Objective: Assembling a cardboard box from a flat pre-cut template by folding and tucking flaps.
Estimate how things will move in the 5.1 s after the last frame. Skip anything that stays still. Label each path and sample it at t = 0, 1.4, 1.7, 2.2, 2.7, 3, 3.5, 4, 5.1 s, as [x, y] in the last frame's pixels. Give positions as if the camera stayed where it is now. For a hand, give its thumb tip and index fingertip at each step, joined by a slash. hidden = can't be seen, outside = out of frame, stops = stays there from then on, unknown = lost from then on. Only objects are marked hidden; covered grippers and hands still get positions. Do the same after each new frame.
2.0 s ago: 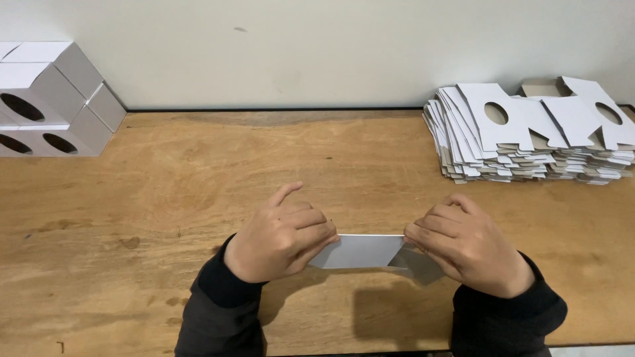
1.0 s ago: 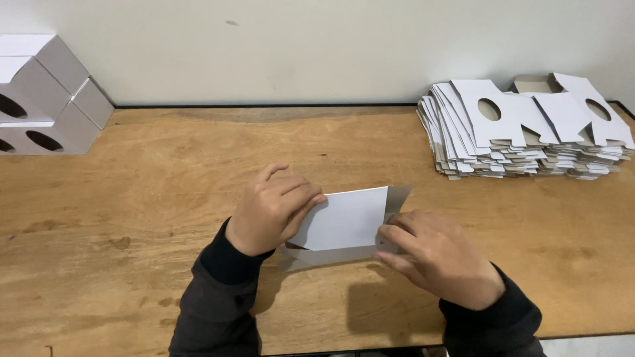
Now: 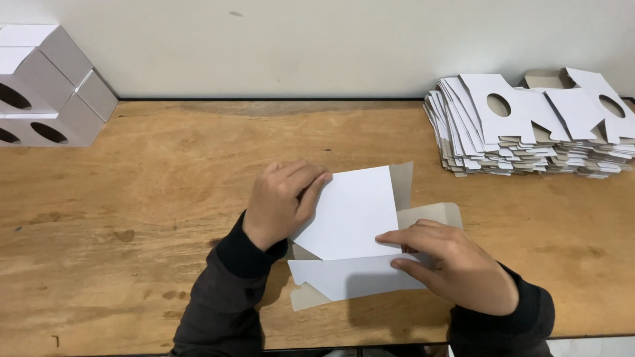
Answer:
white cardboard box template: [357, 233] [377, 206] [381, 205] [379, 169] [359, 166] [364, 169] [376, 182] [392, 193] [374, 219]
left hand: [328, 175]/[326, 179] [354, 197]/[336, 203] [348, 192]/[332, 196] [351, 196]/[289, 132] [366, 221]/[269, 130] [382, 228]/[286, 159] [379, 230]/[355, 213] [366, 256]/[388, 231] [371, 272]/[380, 242]
right hand: [396, 263]/[379, 238] [416, 211]/[410, 208] [422, 204]/[421, 200] [440, 194]/[446, 188] [400, 196]/[409, 170] [382, 220]/[414, 148] [439, 210]/[414, 209] [441, 202]/[433, 176] [426, 232]/[395, 214]

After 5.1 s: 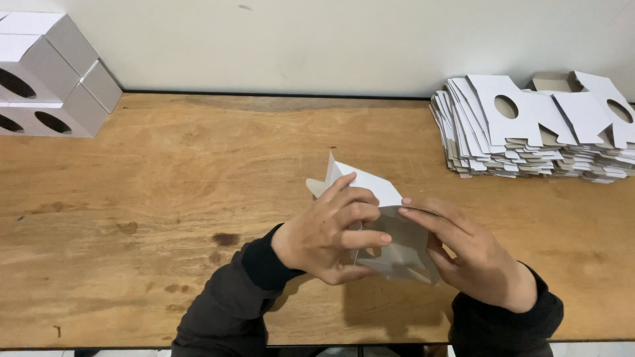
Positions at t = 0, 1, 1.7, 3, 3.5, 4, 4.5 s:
white cardboard box template: [382, 218] [360, 228] [364, 201] [363, 211] [367, 217] [369, 202] [386, 185]
left hand: [378, 271]/[389, 241] [329, 206]/[311, 178] [314, 210]/[299, 181] [322, 216]/[302, 178] [322, 218]/[314, 174] [329, 201]/[317, 167] [382, 208]/[373, 220]
right hand: [433, 233]/[403, 213] [404, 239]/[388, 251] [392, 233]/[398, 224] [388, 253]/[391, 223] [391, 256]/[378, 234] [394, 235]/[377, 221] [397, 225]/[389, 219]

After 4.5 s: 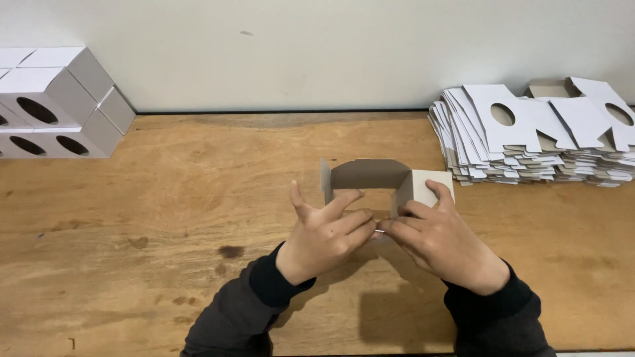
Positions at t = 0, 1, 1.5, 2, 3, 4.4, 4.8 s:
white cardboard box template: [379, 193] [384, 202] [376, 207] [368, 190] [378, 207] [374, 199] [372, 188]
left hand: [376, 215]/[368, 228] [370, 232]/[365, 230] [357, 225]/[344, 218] [360, 202]/[359, 219] [356, 215]/[355, 231] [354, 198]/[332, 154] [335, 211]/[334, 155]
right hand: [392, 232]/[384, 226] [382, 240]/[377, 228] [410, 232]/[408, 229] [390, 223]/[389, 226] [401, 256]/[387, 246] [376, 254]/[378, 226] [383, 230]/[397, 228]

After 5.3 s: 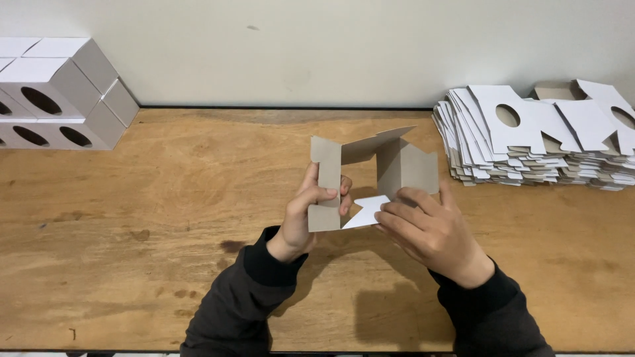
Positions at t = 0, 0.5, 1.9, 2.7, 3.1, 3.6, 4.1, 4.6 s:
white cardboard box template: [372, 183] [390, 177] [399, 197] [389, 194] [384, 195] [388, 190] [387, 187] [384, 176]
left hand: [334, 196]/[339, 153] [383, 227]/[377, 218] [346, 186]/[344, 198] [343, 221]/[373, 186] [346, 220]/[358, 162] [367, 222]/[356, 185] [361, 220]/[356, 173] [373, 196]/[385, 188]
right hand: [381, 224]/[378, 216] [390, 221]/[393, 223] [430, 228]/[413, 213] [400, 221]/[389, 221] [397, 220]/[377, 214] [391, 211]/[392, 200] [386, 216]/[387, 214] [391, 208]/[386, 204]

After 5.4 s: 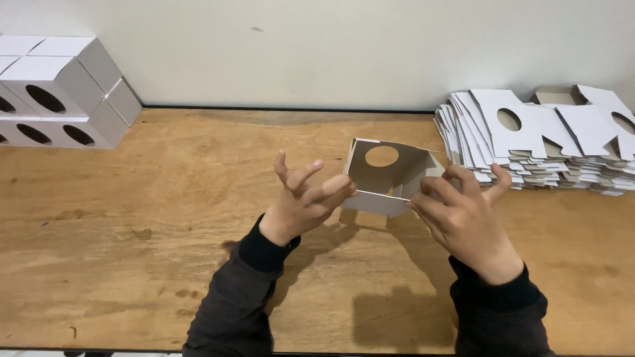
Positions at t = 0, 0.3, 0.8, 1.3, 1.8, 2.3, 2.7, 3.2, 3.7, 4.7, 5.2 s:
white cardboard box template: [389, 177] [377, 175] [390, 187] [384, 182] [374, 185] [391, 172] [388, 174] [383, 179] [388, 170] [401, 185] [377, 202]
left hand: [358, 188]/[353, 182] [366, 190]/[368, 191] [338, 182]/[354, 201] [354, 224]/[365, 214] [344, 206]/[363, 185] [370, 204]/[351, 198] [374, 208]/[350, 196] [371, 208]/[343, 192] [374, 202]/[364, 201] [354, 194]/[339, 207] [358, 185]/[358, 171]
right hand: [416, 198]/[420, 201] [395, 211]/[399, 213] [426, 218]/[410, 180] [393, 210]/[389, 208] [390, 212]/[386, 208] [394, 202]/[405, 184] [385, 211]/[377, 193] [380, 214]/[381, 188] [392, 210]/[389, 209] [416, 222]/[427, 195] [393, 208]/[391, 217]

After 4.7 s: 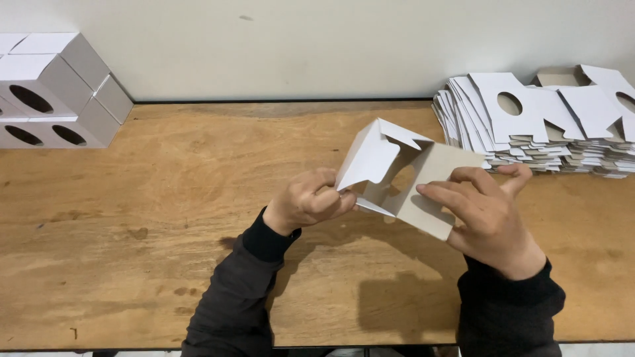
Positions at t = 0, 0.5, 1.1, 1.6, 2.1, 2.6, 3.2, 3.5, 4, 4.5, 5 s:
white cardboard box template: [397, 177] [373, 195] [370, 205] [371, 206] [375, 207] [381, 196] [375, 194] [374, 194] [366, 193] [382, 183] [388, 187]
left hand: [349, 187]/[334, 201] [353, 178]/[352, 163] [355, 209]/[352, 183] [361, 218]/[349, 194] [341, 197]/[349, 181] [330, 182]/[340, 164] [333, 176]/[333, 161] [334, 174]/[333, 159] [318, 164]/[321, 154] [361, 186]/[336, 146] [379, 212]/[370, 199]
right hand: [414, 214]/[424, 186] [390, 200]/[388, 209] [381, 226]/[368, 233] [382, 230]/[368, 229] [390, 249]/[379, 235] [392, 233]/[411, 195] [399, 203]/[405, 198] [383, 221]/[405, 206] [379, 238]/[381, 218] [387, 218]/[387, 218] [390, 217]/[392, 215]

